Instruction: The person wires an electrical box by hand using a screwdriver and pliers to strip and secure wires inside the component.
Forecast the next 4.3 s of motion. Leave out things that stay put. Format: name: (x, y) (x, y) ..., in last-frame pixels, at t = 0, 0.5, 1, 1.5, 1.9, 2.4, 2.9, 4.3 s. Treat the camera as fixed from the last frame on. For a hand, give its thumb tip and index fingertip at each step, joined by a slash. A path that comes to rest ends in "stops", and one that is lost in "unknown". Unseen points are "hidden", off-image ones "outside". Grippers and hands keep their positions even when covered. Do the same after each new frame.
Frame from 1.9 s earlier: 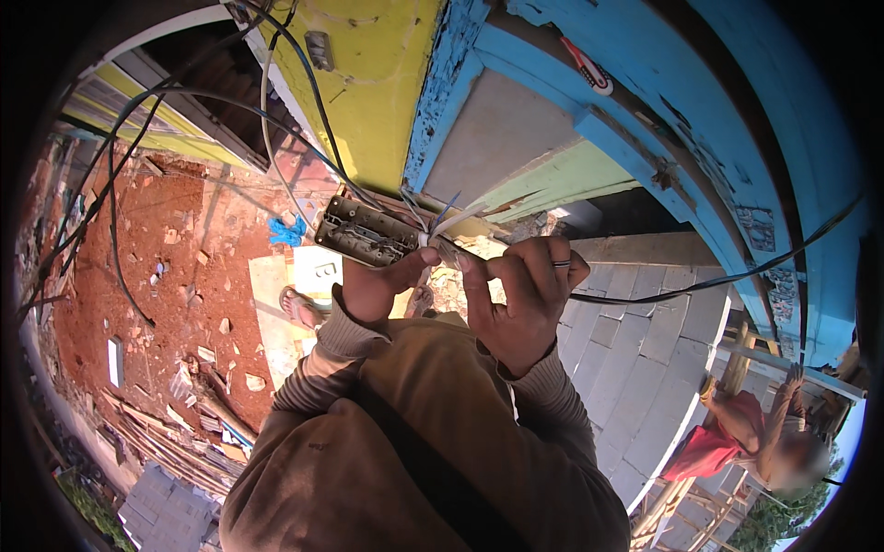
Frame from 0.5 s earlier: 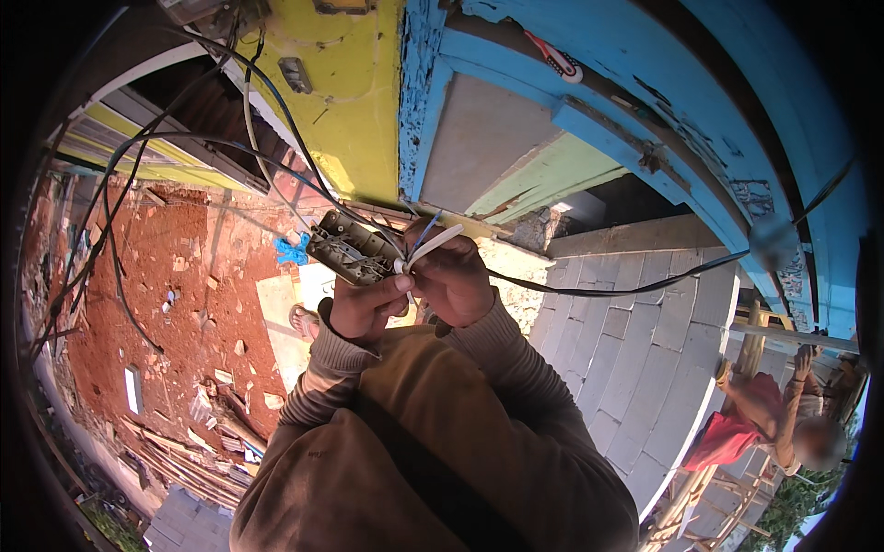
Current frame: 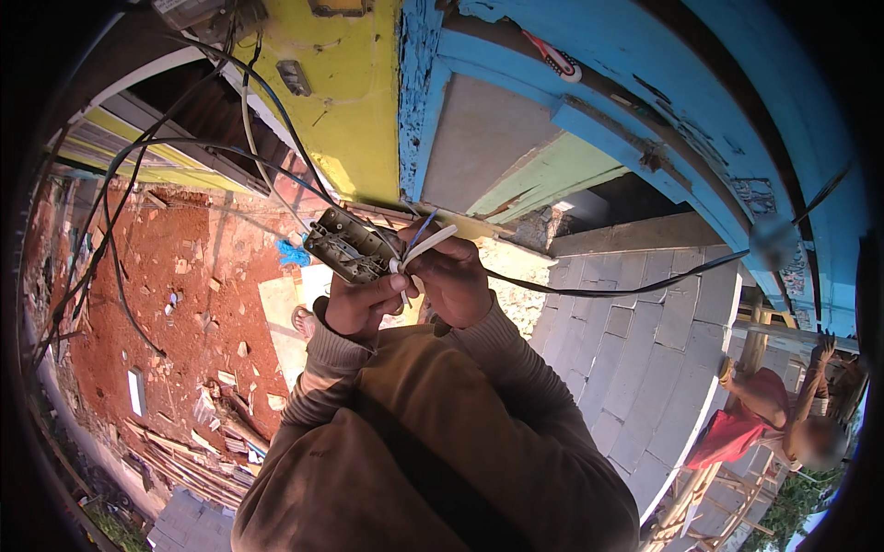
open beige socket box: (351, 247) (326, 242) (354, 244) (337, 258) (332, 250) (291, 250) (237, 260) hidden
white two-core electrical cable: (399, 266) (381, 249) (414, 251) (398, 253) (386, 244) (335, 235) (261, 277) (297, 246)
left hand: (392, 277)/(396, 246) (370, 264)/(373, 251) (411, 266)/(401, 256) (400, 257)/(392, 240) (366, 246)/(377, 239) (327, 246)/(336, 239) (260, 275)/(255, 256) (277, 251)/(275, 244)
right hand: (415, 258)/(403, 240) (400, 266)/(412, 260) (446, 248)/(446, 251) (421, 275)/(423, 269) (432, 248)/(437, 244) (419, 277)/(424, 270) (402, 293)/(408, 291) (387, 263)/(390, 261)

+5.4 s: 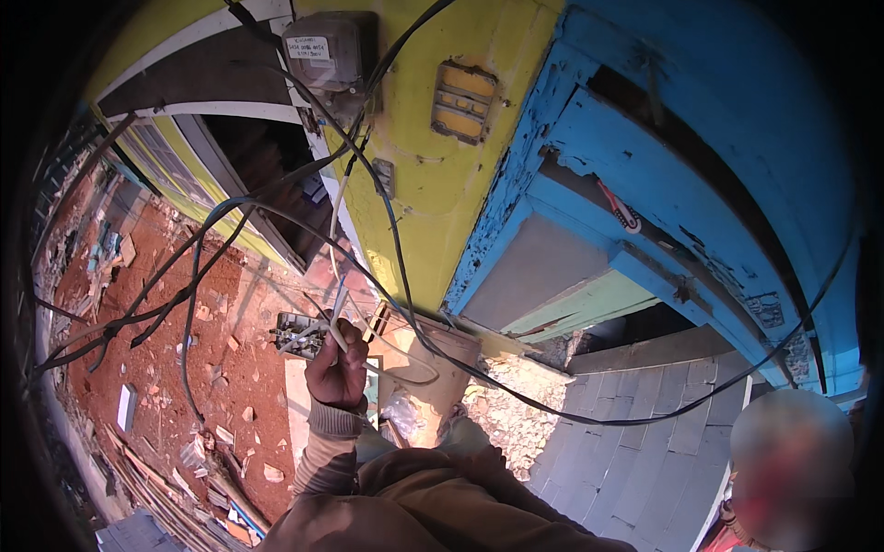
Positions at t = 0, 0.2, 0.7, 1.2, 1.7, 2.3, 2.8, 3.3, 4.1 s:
open beige socket box: (300, 334) (305, 337) (305, 356) (376, 365) (402, 373) (392, 364) (436, 363) (466, 364) (395, 363)
white two-core electrical cable: (333, 326) (339, 327) (347, 337) (447, 369) (470, 380) (468, 366) (504, 366) (534, 377) (455, 368)
red-handled scissors: hidden hidden (494, 438) (516, 379) (512, 380) (535, 399) (566, 385) (597, 391) (707, 318)
left hand: (323, 335)/(340, 328) (326, 339)/(345, 327) (337, 351)/(356, 329) (430, 381)/(432, 357) (450, 387)/(460, 367) (457, 369)/(449, 346) (505, 381)/(492, 354) (530, 392)/(517, 365) (448, 375)/(440, 352)
right hand: (468, 455)/(472, 454) (474, 466)/(471, 458) (488, 451)/(489, 444) (501, 375)/(529, 344) (515, 349)/(533, 317) (517, 386)/(536, 349) (592, 383)/(608, 348) (617, 396)/(639, 379) (685, 315)/(697, 328)

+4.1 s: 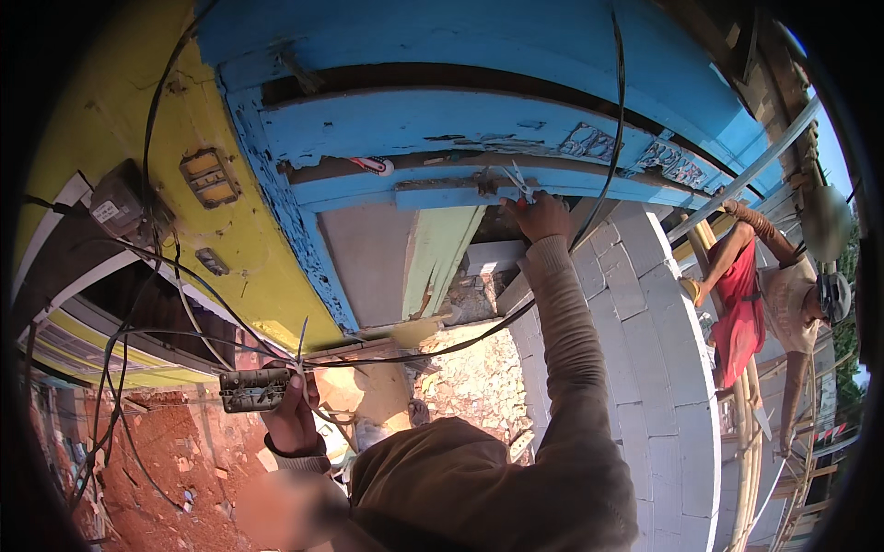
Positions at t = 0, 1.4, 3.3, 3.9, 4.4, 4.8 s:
open beige socket box: (254, 391) (257, 370) (294, 352) (299, 354) (304, 362) (288, 377)
white two-core electrical cable: (300, 370) (302, 366) (341, 349) (348, 344) (356, 338) (384, 346)
red-handled scissors: (524, 190) (547, 160) (540, 169) stops
left hand: (296, 378)/(282, 364) (296, 365)/(285, 347) (339, 348)/(333, 331) (340, 346)/(334, 330) (360, 352)/(347, 342) (253, 399)/(315, 363)
right hand: (506, 203)/(531, 206) (528, 171)/(530, 171) (351, 356)/(348, 335) (356, 345)/(363, 336) (360, 355)/(358, 346) (383, 358)/(369, 347)

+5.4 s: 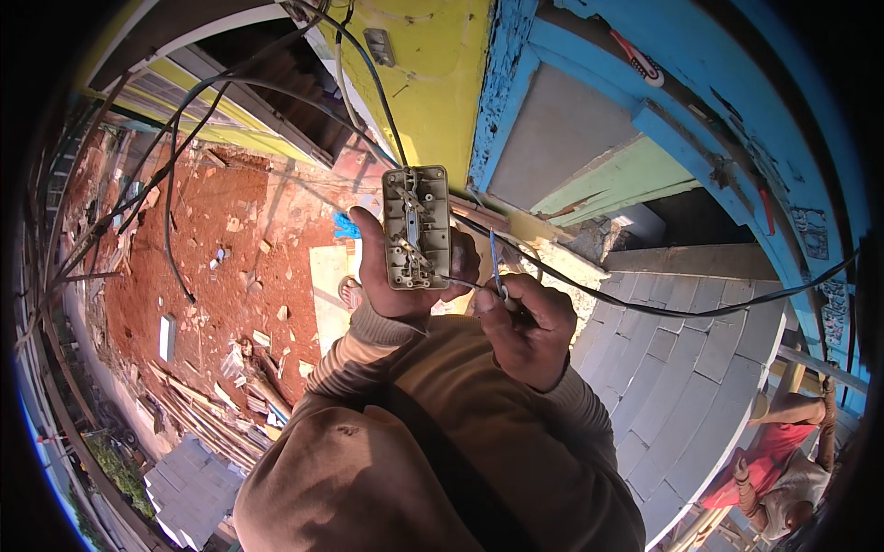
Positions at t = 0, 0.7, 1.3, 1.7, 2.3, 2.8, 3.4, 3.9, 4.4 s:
open beige socket box: (416, 228) (412, 231) (404, 229) (399, 241) (407, 245) (405, 247) (415, 237) (408, 242) (402, 242)
white two-core electrical cable: (503, 294) (496, 290) (506, 284) (507, 291) (525, 291) (513, 284) (515, 289) (497, 286) (470, 288)
left hand: (346, 210)/(457, 248) (339, 218)/(452, 228) (331, 248)/(445, 215) (328, 263)/(452, 248) (338, 283)/(444, 227) (345, 281)/(404, 202) (369, 265)/(395, 186) (382, 275)/(411, 199) (373, 285)/(405, 225)
right hand: (482, 297)/(494, 302) (480, 296)/(486, 299) (489, 284)/(493, 290) (494, 288)/(494, 294) (496, 284)/(508, 259) (490, 274)/(500, 250) (495, 280)/(505, 256) (480, 278)/(488, 250) (476, 307)/(474, 264)

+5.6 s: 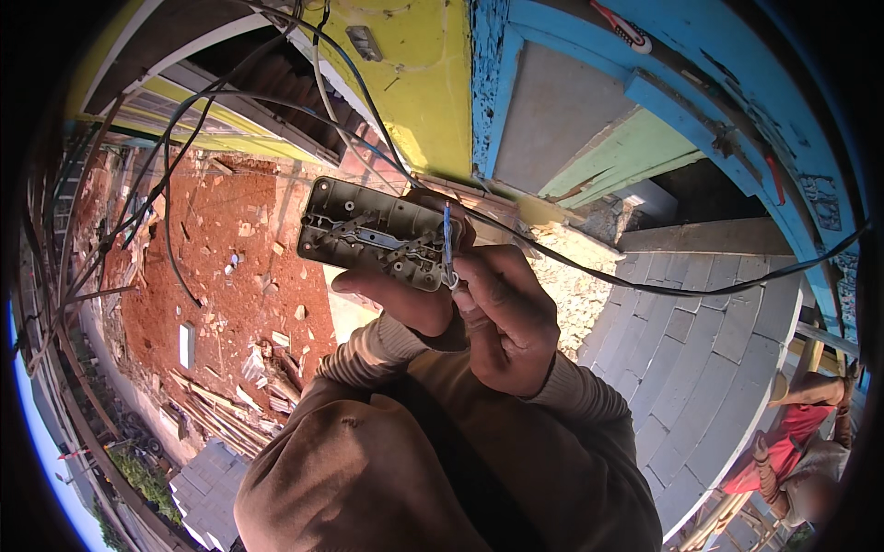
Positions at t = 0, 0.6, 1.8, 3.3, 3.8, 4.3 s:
open beige socket box: (373, 235) (393, 204) (401, 198) (471, 182) (478, 176) (453, 174)
white two-core electrical cable: (450, 277) (451, 260) (458, 251) (494, 247) (498, 239) (450, 228)
left hand: (319, 276)/(385, 198) (450, 269)/(455, 189) (448, 264)/(473, 229) (478, 254)/(498, 230) (480, 243)/(498, 241) (452, 231)/(467, 233)
right hand: (463, 291)/(455, 259) (466, 276)/(462, 244) (483, 246)/(483, 217) (513, 252)/(514, 238) (521, 249)/(522, 231) (753, 166)/(770, 174)

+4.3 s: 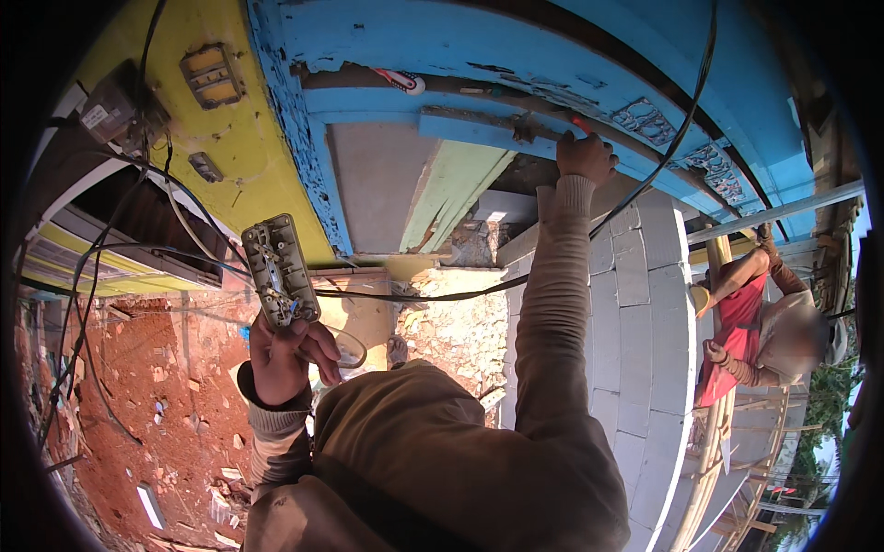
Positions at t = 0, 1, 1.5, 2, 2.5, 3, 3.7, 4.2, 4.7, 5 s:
open beige socket box: (280, 270) (256, 270) (253, 266) (253, 258) (246, 262) (246, 263) (251, 258) (258, 257) (251, 261) (246, 254)
white two-core electrical cable: (293, 315) (280, 307) (282, 302) (284, 296) (277, 297) (278, 294) (283, 287) (285, 279) (274, 285) (316, 360)
American-flag-handled screwdriver: (399, 80) (395, 76) (396, 248) (341, 289) (315, 298) (302, 305) (244, 343) (208, 331) (206, 318) (213, 291)
left hand: (293, 316)/(308, 313) (278, 321)/(285, 308) (279, 312)/(290, 297) (281, 305)/(282, 289) (276, 309)/(277, 287) (275, 306)/(275, 285) (281, 299)/(280, 280) (286, 287)/(291, 282) (280, 292)/(295, 292) (275, 291)/(291, 290)
right hand: (565, 134)/(585, 132) (401, 83)/(422, 75) (478, 244)/(498, 187) (447, 299)/(449, 230) (416, 299)/(424, 228) (400, 304)/(405, 233) (362, 377)/(322, 306) (287, 302)/(216, 208) (239, 299)/(160, 241) (233, 301)/(158, 251)

